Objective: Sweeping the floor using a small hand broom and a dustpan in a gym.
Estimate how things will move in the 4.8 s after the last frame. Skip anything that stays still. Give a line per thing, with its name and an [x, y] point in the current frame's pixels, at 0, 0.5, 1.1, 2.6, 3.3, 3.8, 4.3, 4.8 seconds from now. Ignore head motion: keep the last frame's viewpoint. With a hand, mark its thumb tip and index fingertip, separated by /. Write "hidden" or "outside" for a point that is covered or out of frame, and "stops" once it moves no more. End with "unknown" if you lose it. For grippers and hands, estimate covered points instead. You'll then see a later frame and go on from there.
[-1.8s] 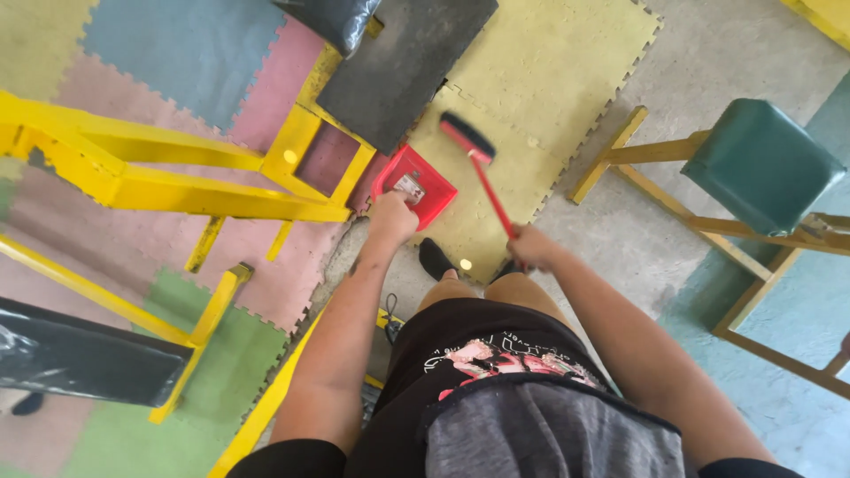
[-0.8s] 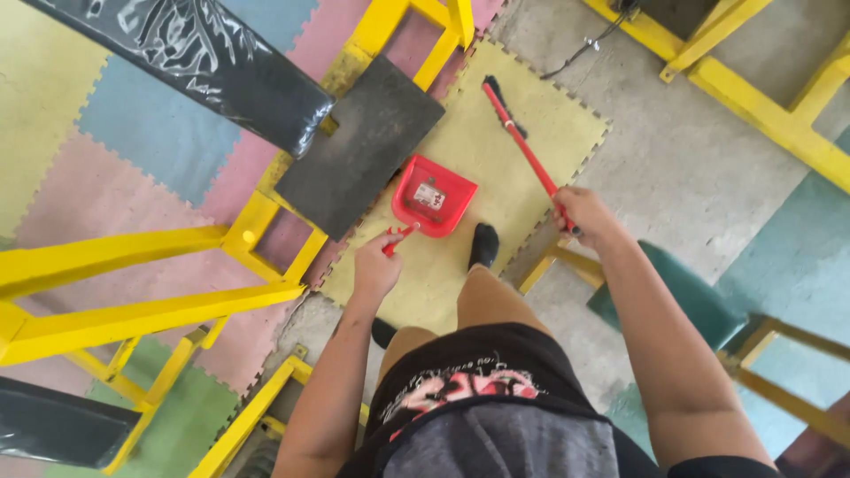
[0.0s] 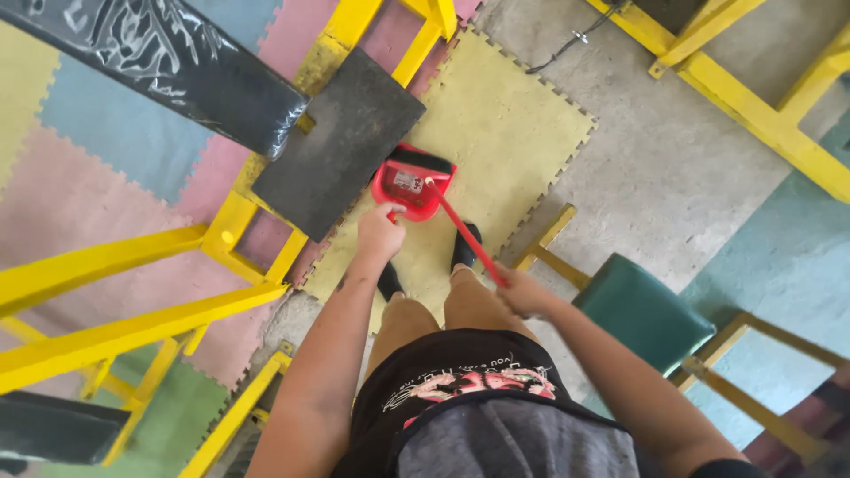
red dustpan: [410, 185] [392, 209] [399, 214] [504, 190] [524, 161] outside outside outside
small red broom with black bristles: [452, 214] [493, 210] [491, 244] [594, 185] [592, 183] [591, 30] outside outside
left hand: [396, 221]/[402, 210] [384, 237]/[389, 229] [379, 252]/[391, 239] [471, 228]/[483, 221] [467, 194]/[478, 176] [476, 48]/[494, 26] outside outside
right hand: [497, 292]/[494, 264] [492, 273]/[489, 279] [515, 329]/[510, 314] [589, 248]/[584, 240] [634, 260]/[620, 237] [642, 108]/[625, 100] outside outside

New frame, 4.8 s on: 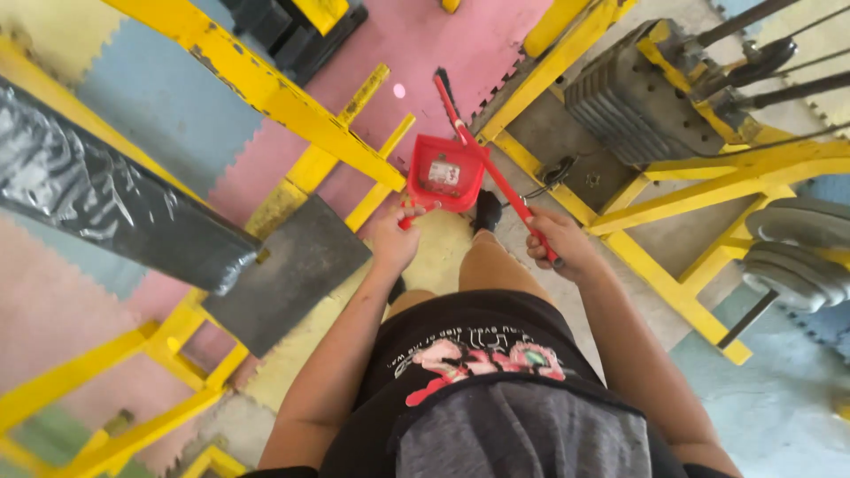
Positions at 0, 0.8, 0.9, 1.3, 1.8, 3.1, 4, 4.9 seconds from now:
red dustpan: [445, 174] [440, 133] [431, 127] [415, 114] [422, 81] [415, 61] [419, 70] [423, 84]
small red broom with black bristles: [487, 163] [483, 111] [476, 106] [473, 88] outside [442, 10] [475, 62] [447, 77]
left hand: [411, 230]/[419, 214] [435, 164]/[435, 151] [431, 161]/[431, 148] [424, 153]/[421, 140] [444, 111]/[436, 99] [448, 86]/[442, 79] [445, 81]/[438, 76] [446, 102]/[441, 99]
right hand: [530, 223]/[525, 210] [534, 159]/[521, 153] [527, 159]/[515, 152] [521, 142]/[511, 139] [540, 38]/[540, 43] [499, 67]/[494, 64] [550, 74]/[534, 71] [524, 86]/[510, 79]

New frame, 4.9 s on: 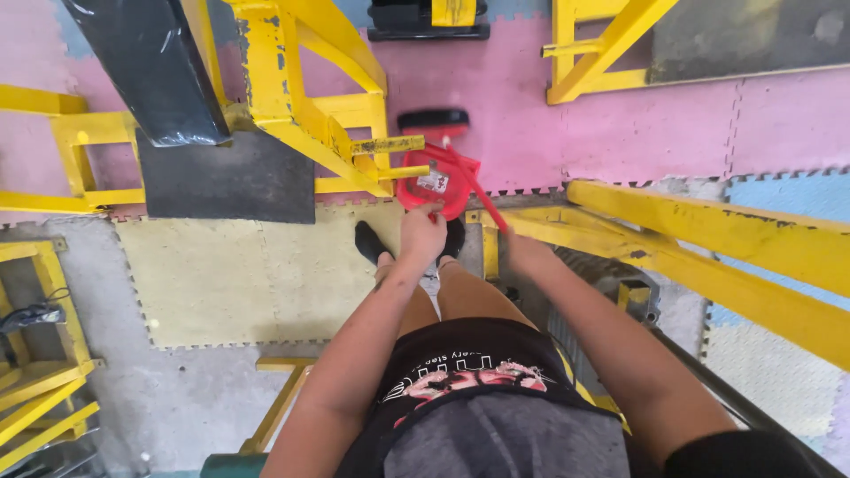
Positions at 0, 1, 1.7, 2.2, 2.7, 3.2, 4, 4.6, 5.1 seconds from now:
red dustpan: [437, 182] [435, 204] [408, 259] [431, 250] [436, 242] [430, 246] [414, 247] [398, 264] [378, 287]
small red broom with black bristles: [470, 182] [481, 248] [468, 282] [542, 219] [495, 260] [487, 139] [492, 184] [454, 292] [428, 314]
left hand: [440, 213]/[440, 205] [435, 238]/[433, 222] [408, 271]/[411, 260] [434, 278]/[434, 265] [434, 271]/[435, 259] [419, 282]/[417, 270] [421, 273]/[424, 262] [421, 289]/[422, 278] [366, 318]/[378, 307]
right hand: [512, 248]/[510, 229] [527, 316]/[525, 289] [474, 381]/[487, 354] [546, 288]/[543, 286] [546, 309]/[537, 291] [510, 205]/[508, 196] [532, 237]/[530, 222] [498, 347]/[487, 324] [458, 374]/[458, 380]

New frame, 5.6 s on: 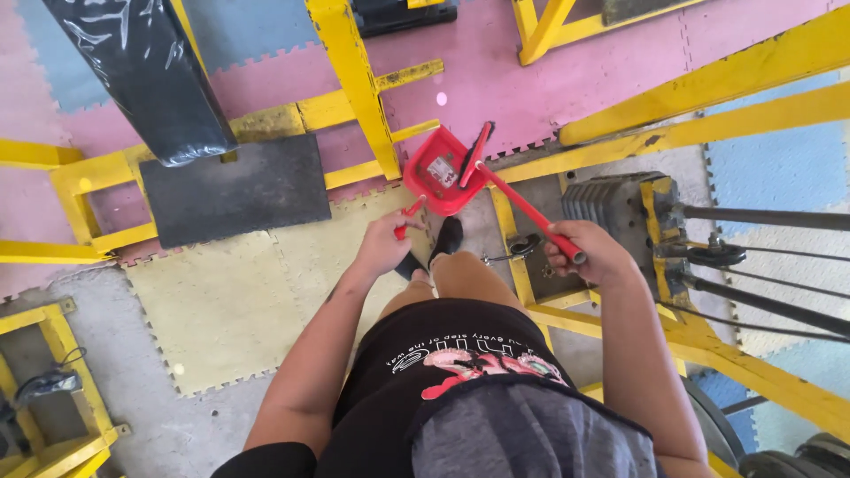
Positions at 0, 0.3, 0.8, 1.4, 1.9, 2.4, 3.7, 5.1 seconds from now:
red dustpan: [442, 173] [446, 143] [425, 146] [363, 217] [308, 242] [297, 285] [116, 147] outside
small red broom with black bristles: [511, 195] [524, 166] [485, 170] [386, 262] [363, 297] [359, 327] [189, 179] outside
left hand: [405, 240]/[420, 225] [414, 220]/[425, 206] [395, 212]/[409, 200] [313, 236]/[331, 228] [271, 271]/[294, 260] [242, 308]/[260, 289] [49, 205]/[61, 191] outside
right hand: [550, 227]/[554, 237] [567, 212]/[569, 219] [519, 224]/[517, 234] [400, 322]/[395, 329] [394, 366]/[393, 349] [392, 395]/[399, 370] [241, 246]/[243, 237] outside

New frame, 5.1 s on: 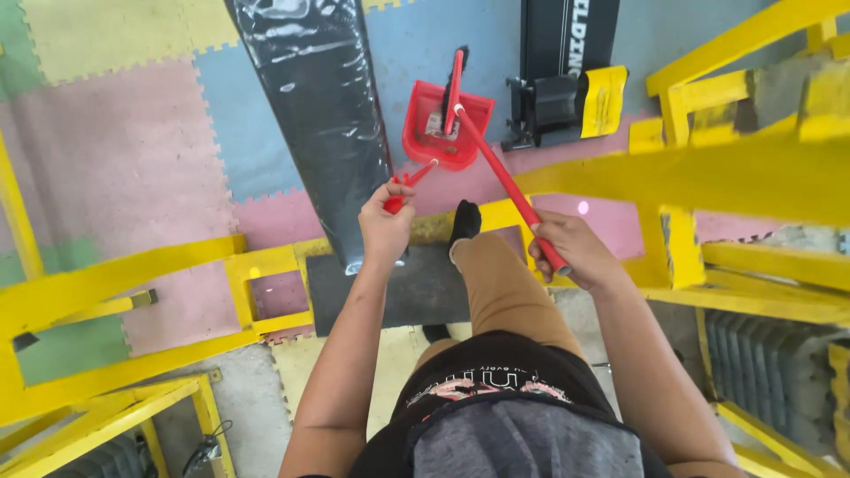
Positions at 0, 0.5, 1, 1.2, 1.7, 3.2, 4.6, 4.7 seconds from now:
red dustpan: [442, 127] outside outside outside outside outside outside outside
small red broom with black bristles: [489, 157] [513, 59] outside outside outside outside outside outside
left hand: [408, 205]/[409, 194] [422, 88]/[425, 77] [416, 24]/[416, 12] [406, 2]/outside outside outside outside outside
right hand: [538, 228]/[522, 222] [544, 142]/[527, 145] [541, 74]/[526, 75] [524, 43]/[511, 53] outside outside outside outside

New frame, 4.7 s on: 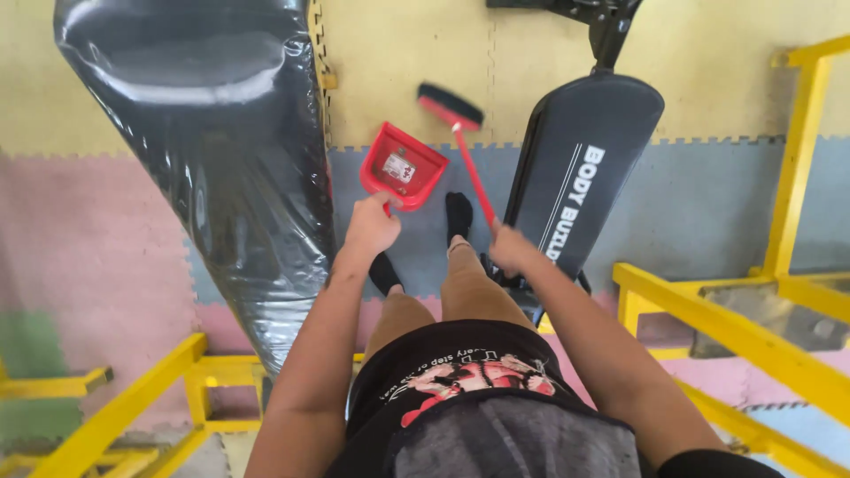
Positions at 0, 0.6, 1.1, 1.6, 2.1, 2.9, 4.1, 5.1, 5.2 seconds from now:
red dustpan: [402, 167] [381, 222] [382, 228] [396, 219] [395, 207] [385, 231] [558, 98] [566, 105] [564, 105]
small red broom with black bristles: [469, 162] [489, 220] [424, 258] [473, 216] [485, 203] [445, 262] [554, 173] [520, 175] [512, 174]
left hand: [389, 215]/[397, 201] [361, 262]/[373, 249] [374, 267]/[385, 254] [377, 255]/[391, 245] [386, 242]/[399, 226] [367, 254]/[382, 241] [509, 67]/[533, 85] [544, 55]/[553, 77] [539, 64]/[548, 81]
right hand: [496, 245]/[495, 221] [498, 290]/[499, 267] [457, 344]/[454, 316] [482, 288]/[481, 270] [542, 277]/[538, 252] [490, 329]/[482, 302] [540, 204]/[544, 208] [480, 197]/[478, 195] [467, 193]/[463, 192]

